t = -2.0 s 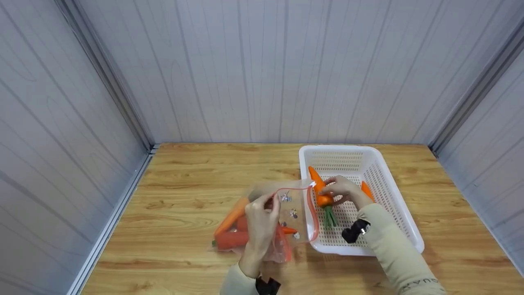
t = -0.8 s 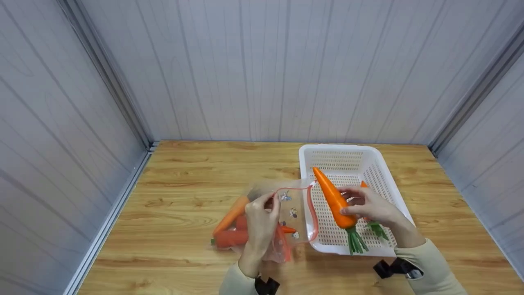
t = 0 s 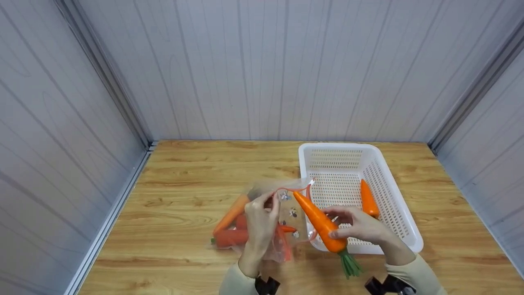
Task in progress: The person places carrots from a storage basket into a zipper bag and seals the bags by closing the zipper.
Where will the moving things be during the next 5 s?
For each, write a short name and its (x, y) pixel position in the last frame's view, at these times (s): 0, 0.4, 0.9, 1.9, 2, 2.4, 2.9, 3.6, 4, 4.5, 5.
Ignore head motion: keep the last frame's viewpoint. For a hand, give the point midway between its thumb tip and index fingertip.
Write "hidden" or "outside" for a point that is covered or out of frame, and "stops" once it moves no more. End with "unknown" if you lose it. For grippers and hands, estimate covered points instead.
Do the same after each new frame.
orange carrot with green stalks: (320, 224) (313, 229) (297, 222) (275, 207) (275, 207) hidden hidden hidden hidden hidden hidden
right hand: (322, 223) (314, 227) (296, 219) (272, 204) (271, 203) (267, 201) (284, 206) (331, 194) (349, 187) (363, 186) (366, 192)

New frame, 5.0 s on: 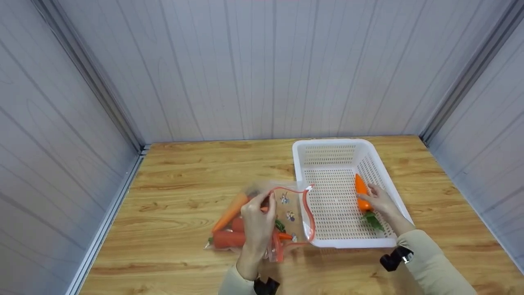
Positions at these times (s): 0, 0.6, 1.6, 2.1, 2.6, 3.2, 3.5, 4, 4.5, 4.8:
orange carrot with broad green leaves: (362, 193) (360, 194) (357, 196) (354, 191) (349, 194) (328, 219) (317, 230) (296, 229) (283, 229) (277, 226)
right hand: (360, 187) (356, 197) (354, 198) (352, 193) (347, 198) (338, 222) (327, 230) (302, 231) (282, 224) (271, 219)

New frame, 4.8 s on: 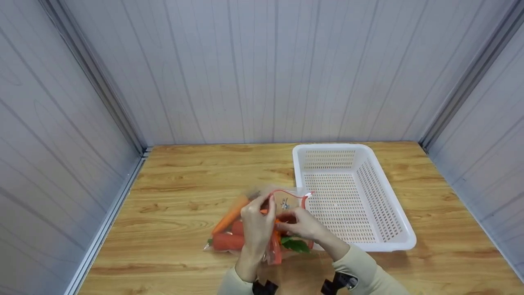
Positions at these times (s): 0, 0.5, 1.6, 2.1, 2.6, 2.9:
clear zipper bag with red seal: (264, 225) (263, 224) (276, 219) (278, 220) (273, 212) (268, 208)
orange carrot with green stalks: hidden hidden (272, 212) (281, 218) stops
orange carrot with broad green leaves: (273, 227) hidden hidden (271, 211) stops
left hand: (271, 194) (268, 191) (264, 177) (267, 174) (264, 168) (262, 169)
right hand: (270, 222) (266, 217) (305, 193) (302, 196) (307, 189) (308, 182)

